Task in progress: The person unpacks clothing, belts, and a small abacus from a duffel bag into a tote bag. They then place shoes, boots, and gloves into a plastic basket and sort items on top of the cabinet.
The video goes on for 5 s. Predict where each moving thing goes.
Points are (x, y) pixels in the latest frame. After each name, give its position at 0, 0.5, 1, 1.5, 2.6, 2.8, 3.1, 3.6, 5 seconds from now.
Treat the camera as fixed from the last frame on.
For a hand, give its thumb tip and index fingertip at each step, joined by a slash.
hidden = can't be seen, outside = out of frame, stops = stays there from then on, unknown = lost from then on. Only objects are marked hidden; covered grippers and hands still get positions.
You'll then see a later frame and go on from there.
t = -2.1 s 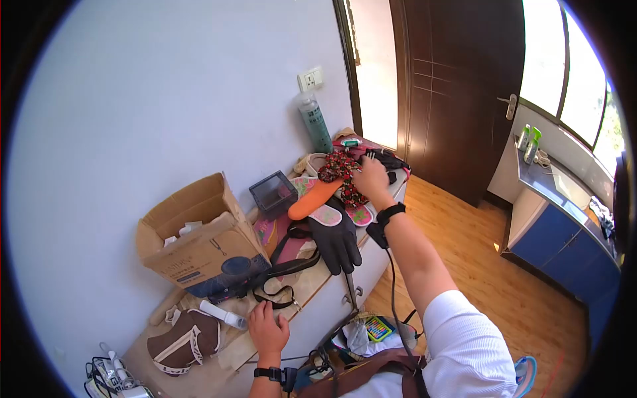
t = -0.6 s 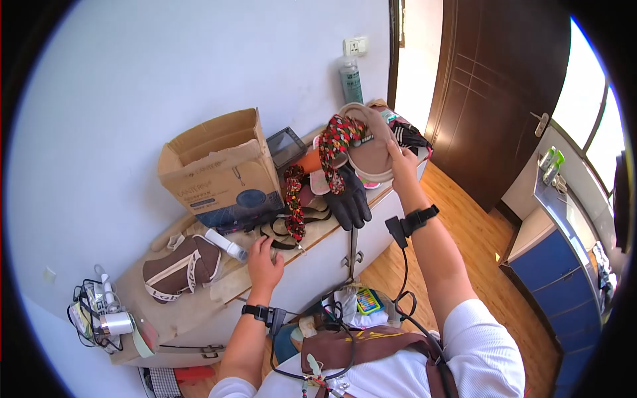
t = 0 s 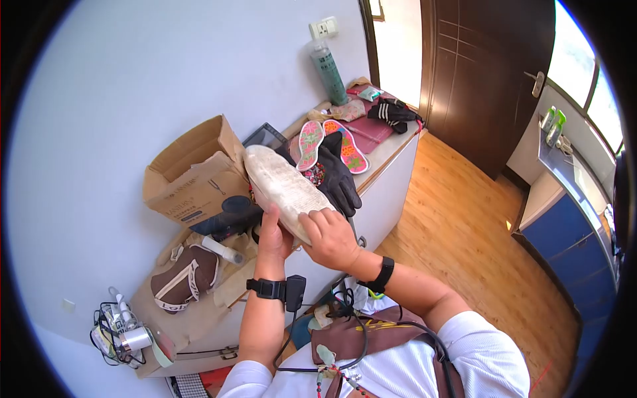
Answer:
beige slipper with white sole: (289, 191) (207, 207) (213, 239) (215, 246) (179, 297) (179, 302) (181, 300) (318, 286) (439, 396)
dark grey padded glove: (336, 181) (336, 181) (314, 201) (319, 196) (298, 130) (330, 169) (346, 129) (381, 304) outside
bright pink and orange patterned insole: (346, 146) (344, 143) (307, 139) (349, 144) (362, 134) (364, 133) (364, 133) (364, 133) hidden
pale pink and green patterned insole: (310, 145) (310, 145) (294, 156) (301, 149) (301, 149) (301, 149) (301, 149) hidden hidden
left hand: (272, 204)/(284, 188) (209, 248)/(186, 214) (216, 269)/(199, 247) (221, 272)/(203, 254) (194, 318)/(176, 299) (193, 324)/(178, 306) (196, 322)/(182, 304) (289, 298)/(303, 273) (432, 390)/(443, 381)
right hand: (304, 237)/(306, 214) (354, 155)/(367, 150) (318, 170)/(321, 165) (344, 155)/(350, 152) (299, 126)/(313, 113) (326, 153)/(340, 144) (357, 109)/(357, 107) (389, 294)/(387, 288) outside

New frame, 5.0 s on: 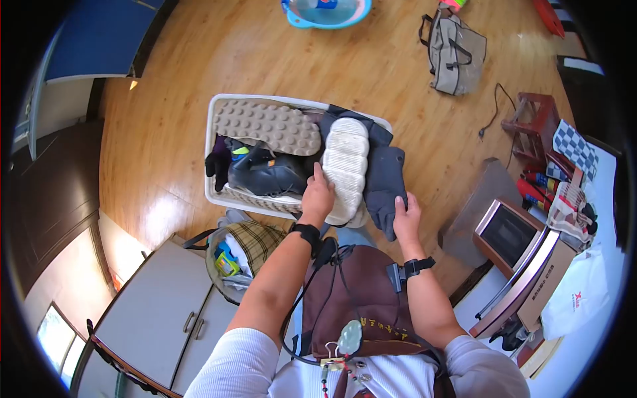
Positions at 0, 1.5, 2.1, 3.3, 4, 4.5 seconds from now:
beige slipper with white sole: (344, 169) (334, 136) hidden hidden hidden hidden
dark grey padded glove: (385, 189) (334, 172) stops
blue rubber boot: (319, 296) (319, 296) (319, 296) (319, 296) (324, 291) (334, 333)
blue rubber boot: hidden hidden (268, 288) (268, 288) (270, 274) (317, 293)
small tissue packet: (289, 278) (289, 278) (289, 278) (289, 278) (289, 278) (334, 300)
left hand: (332, 187)/(315, 164) (274, 289)/(273, 284) outside (331, 341)/(331, 336) (333, 273)/(335, 263) (351, 320)/(353, 316)
right hand: (399, 197)/(400, 193) (334, 183)/(346, 185) (276, 315)/(271, 303) (257, 290)/(258, 284) (283, 262)/(283, 254) (331, 276)/(331, 271)

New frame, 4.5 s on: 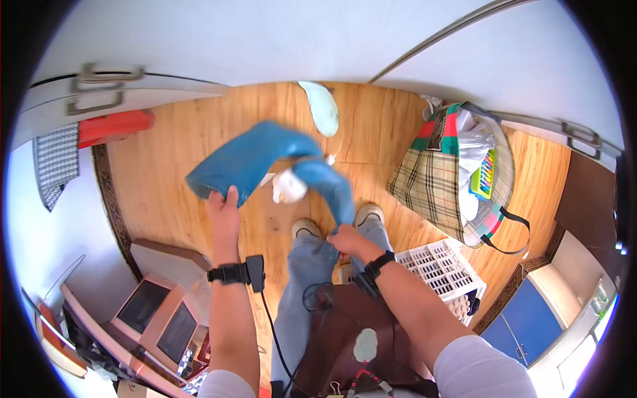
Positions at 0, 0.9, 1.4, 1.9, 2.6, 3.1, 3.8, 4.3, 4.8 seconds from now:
blue rubber boot: (247, 159) hidden outside outside hidden (426, 391) (462, 390) hidden hidden
blue rubber boot: (329, 187) (474, 360) (483, 385) (453, 357) (453, 357) (453, 357) (453, 357) hidden hidden
left hand: (232, 192)/(235, 196) outside outside outside unknown
right hand: (328, 238)/(334, 247) (473, 396)/(473, 386) outside (404, 381)/(409, 372) outside (379, 382)/(376, 383) (453, 365)/(457, 361) unknown

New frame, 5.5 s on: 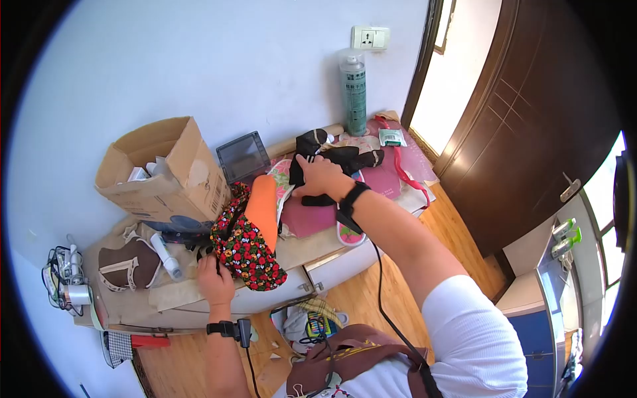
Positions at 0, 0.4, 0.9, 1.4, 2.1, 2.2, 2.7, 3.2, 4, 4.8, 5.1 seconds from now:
black fabric piece with white stripes: (312, 174) (310, 154) (309, 105) (287, 183) stops
plain black fabric piece: (343, 159) (315, 172) (319, 134) (308, 174) stops
white floral sock: (362, 149) (362, 149) (359, 148) (356, 147) (335, 176) (337, 179) (337, 179) (337, 179) (337, 179) (337, 179) (330, 179)
green spray can: (354, 95) (354, 95) (354, 95) (354, 95) (354, 95) (354, 95) (354, 98) (342, 103) stops
small beige stocking: (386, 116) (386, 116) (386, 116) (386, 116) (386, 116) (386, 116) (386, 116) (386, 115) hidden (371, 137) (334, 160)
right hand: (300, 194)/(304, 157) (310, 150)/(305, 132) (311, 127)/(307, 96) (365, 155)/(364, 137) (335, 170)/(334, 161) (343, 150)/(349, 138) (339, 132)/(358, 120) (357, 125)/(366, 119) (398, 107)/(395, 101) (378, 142)/(377, 133) (329, 187)/(332, 172)

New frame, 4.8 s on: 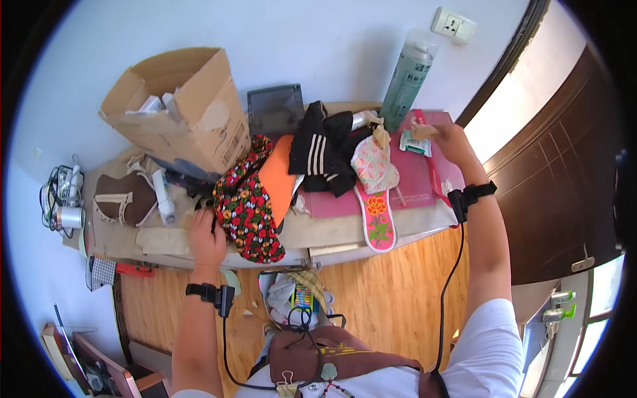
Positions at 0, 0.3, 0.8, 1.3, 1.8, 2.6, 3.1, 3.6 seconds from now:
red and black floral cloth: (247, 207) (247, 207) (247, 207) (247, 207) (247, 207) (247, 207) (253, 212) (162, 221)
bright pink and orange patterned insole: (376, 213) (376, 213) (369, 206) (402, 176) (316, 129) (454, 61) (366, 106) (310, 115)
black fabric piece with white stripes: (317, 153) (317, 153) (317, 153) (317, 153) (307, 160) (388, 74) (327, 148) (285, 131)
plain black fabric piece: (340, 148) (340, 148) (340, 148) (340, 148) (341, 179) (417, 123) (358, 163) (321, 162)
white floral sock: (373, 165) (367, 162) (392, 187) (412, 174) (351, 130) hidden hidden (342, 121)
small beige stocking: (423, 130) (376, 145) (391, 184) (414, 184) (353, 141) hidden hidden hidden
left hand: (217, 223)/(216, 212) (217, 222)/(216, 213) (217, 224)/(215, 217) (216, 223)/(213, 219) (217, 223)/(214, 218) (215, 224)/(213, 220) (236, 205)/(219, 191) (133, 224)/(132, 203)
right hand: (431, 140)/(431, 128) (364, 172)/(372, 155) (371, 212)/(387, 190) (413, 196)/(425, 187) (330, 166)/(354, 133) (419, 120)/(426, 110) (354, 152)/(380, 137) (320, 148)/(339, 133)

